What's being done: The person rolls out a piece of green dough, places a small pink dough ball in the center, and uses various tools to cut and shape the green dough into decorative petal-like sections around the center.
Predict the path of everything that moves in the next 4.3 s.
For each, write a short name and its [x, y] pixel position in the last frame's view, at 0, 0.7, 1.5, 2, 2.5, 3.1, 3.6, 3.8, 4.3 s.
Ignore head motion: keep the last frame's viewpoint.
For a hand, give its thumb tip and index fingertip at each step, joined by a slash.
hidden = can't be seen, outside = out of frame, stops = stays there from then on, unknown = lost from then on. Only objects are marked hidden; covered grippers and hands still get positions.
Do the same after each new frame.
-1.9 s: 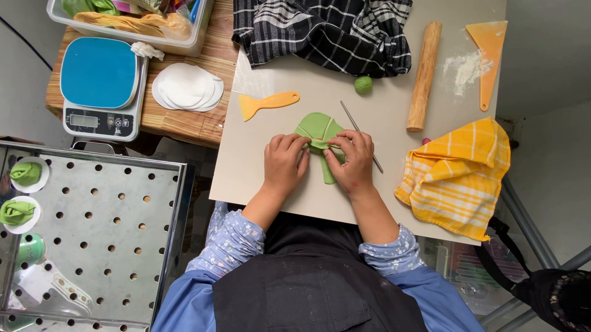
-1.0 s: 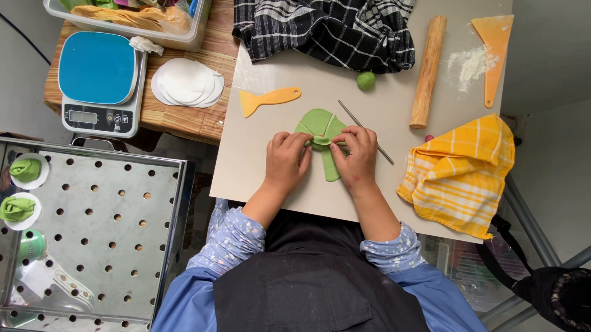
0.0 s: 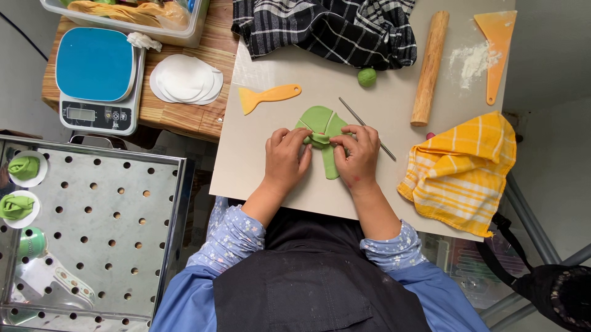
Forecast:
thin metal rod: [368, 128] [368, 128] [357, 124] [337, 126] [329, 123] [326, 112] [325, 107] [325, 106] [319, 103]
left hand: [308, 147]/[310, 134] [295, 147]/[295, 121] [290, 151]/[285, 119] [300, 152]/[304, 131] [302, 152]/[302, 124] [299, 135]/[297, 105] [303, 137]/[304, 103] [305, 137]/[307, 108] [303, 132]/[300, 105]
right hand: [342, 145]/[333, 143] [340, 141]/[337, 135] [375, 131]/[378, 134] [345, 125]/[345, 124] [341, 135]/[335, 116] [331, 116]/[332, 96] [330, 99]/[337, 88] [329, 97]/[334, 92] [317, 114]/[318, 99]

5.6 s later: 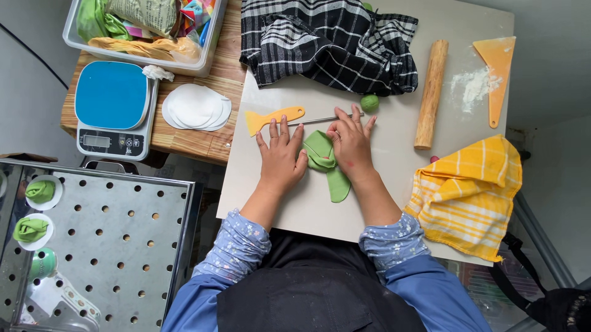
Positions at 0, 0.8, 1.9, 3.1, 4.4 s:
left hand: [304, 154]/[302, 127] [308, 146]/[314, 143] [310, 152]/[314, 147] [307, 154]/[312, 146] [310, 160]/[318, 145]
right hand: [325, 131]/[332, 134] [329, 139]/[330, 139] [325, 142]/[324, 132] [327, 141]/[327, 134] [334, 145]/[333, 140]

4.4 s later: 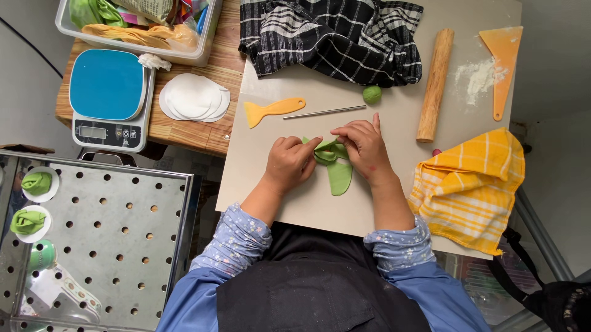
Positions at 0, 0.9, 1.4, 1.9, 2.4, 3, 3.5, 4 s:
left hand: [311, 154]/[319, 139] [307, 146]/[313, 137] [308, 153]/[316, 140] [310, 164]/[319, 141] [313, 180]/[320, 150] [321, 195]/[322, 165] stops
right hand: [336, 138]/[334, 133] [330, 140]/[331, 136] [330, 144]/[331, 141] [334, 151]/[332, 144] stops

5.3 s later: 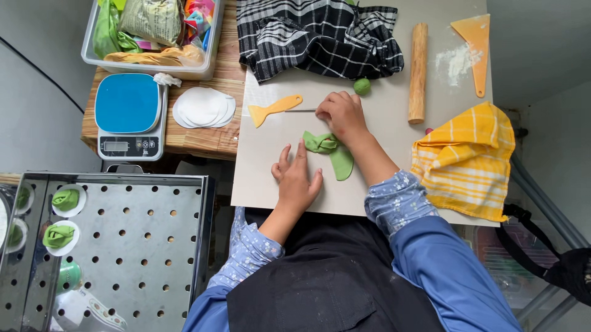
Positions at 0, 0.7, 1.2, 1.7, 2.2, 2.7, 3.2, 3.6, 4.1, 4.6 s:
flat green dough with cut petals: [326, 145] [326, 145] [324, 140] [323, 142] [325, 144] [325, 145] [319, 146] [312, 146] [320, 147] [329, 143]
thin metal rod: [319, 111] [346, 139] [330, 156] [330, 162] [329, 167] [372, 151] stops
small orange plastic scraper: [274, 108] [274, 108] [274, 108] [274, 108] [274, 108] [274, 108] [274, 108] [274, 110] [315, 118] [333, 157]
left hand: [318, 172]/[302, 141] [316, 170]/[300, 138] [303, 154]/[302, 128] [308, 152]/[305, 144] [307, 155]/[306, 152] [312, 156]/[308, 149] [310, 152]/[308, 151] [311, 157]/[304, 150] [309, 153]/[306, 151] [310, 152]/[308, 151]
right hand: [317, 115]/[320, 114] [350, 144]/[345, 133] [335, 162]/[327, 149] [336, 168]/[330, 156] [337, 174]/[331, 163] [379, 157]/[375, 142] [325, 130]/[317, 116] [286, 111]/[281, 101] [322, 130]/[324, 122] [340, 169]/[341, 163]

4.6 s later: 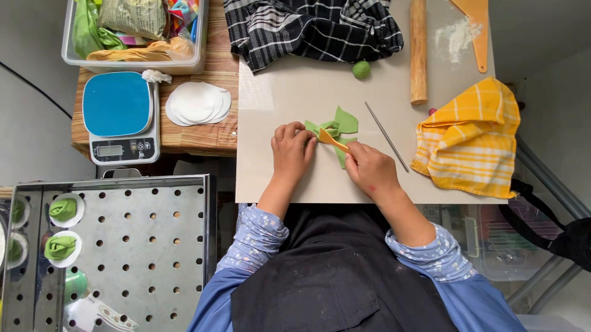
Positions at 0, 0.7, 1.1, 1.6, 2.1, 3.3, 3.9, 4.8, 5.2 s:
thin metal rod: [387, 136] [387, 136] [387, 136] [387, 136] [387, 136] [387, 138] [390, 147] [324, 158] [321, 157]
small orange plastic scraper: [339, 145] [332, 140] [349, 140] [353, 142] [390, 121] [383, 101] stops
left hand: [314, 141]/[311, 140] [312, 142]/[310, 142] [318, 146]/[312, 139] [312, 147]/[310, 147] [318, 150]/[313, 136] [320, 152]/[309, 129] [312, 147]/[300, 125] [301, 142]/[313, 116] [301, 140]/[317, 117]
right hand: [347, 157]/[348, 150] [343, 150]/[341, 141] [356, 147]/[358, 140] [361, 144]/[370, 135] [388, 124]/[385, 118] [390, 150]/[401, 142] [389, 157]/[397, 159] [325, 165]/[321, 148] [319, 163]/[316, 148]

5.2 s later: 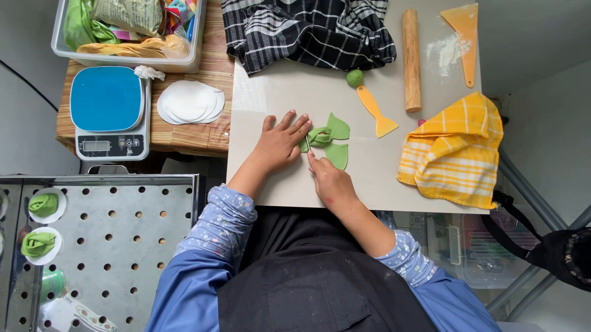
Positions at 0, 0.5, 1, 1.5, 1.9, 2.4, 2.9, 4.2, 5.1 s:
thin metal rod: [313, 163] [312, 165] [306, 165] [304, 163] [296, 152] [291, 152] [281, 152] [299, 152] [298, 150]
left hand: [294, 146]/[311, 124] [290, 145]/[307, 125] [291, 142]/[304, 126] [288, 144]/[302, 123] [286, 141]/[296, 122] [288, 134]/[290, 125] [284, 128]/[284, 123] [288, 172]/[284, 175] [314, 180]/[295, 156]
right hand: [310, 169]/[309, 155] [308, 173]/[308, 150] [301, 177]/[302, 154] [302, 176]/[298, 156] [296, 179]/[292, 158] [287, 181]/[290, 157] [275, 188]/[278, 161] [312, 127]/[312, 120] [317, 132]/[309, 123]

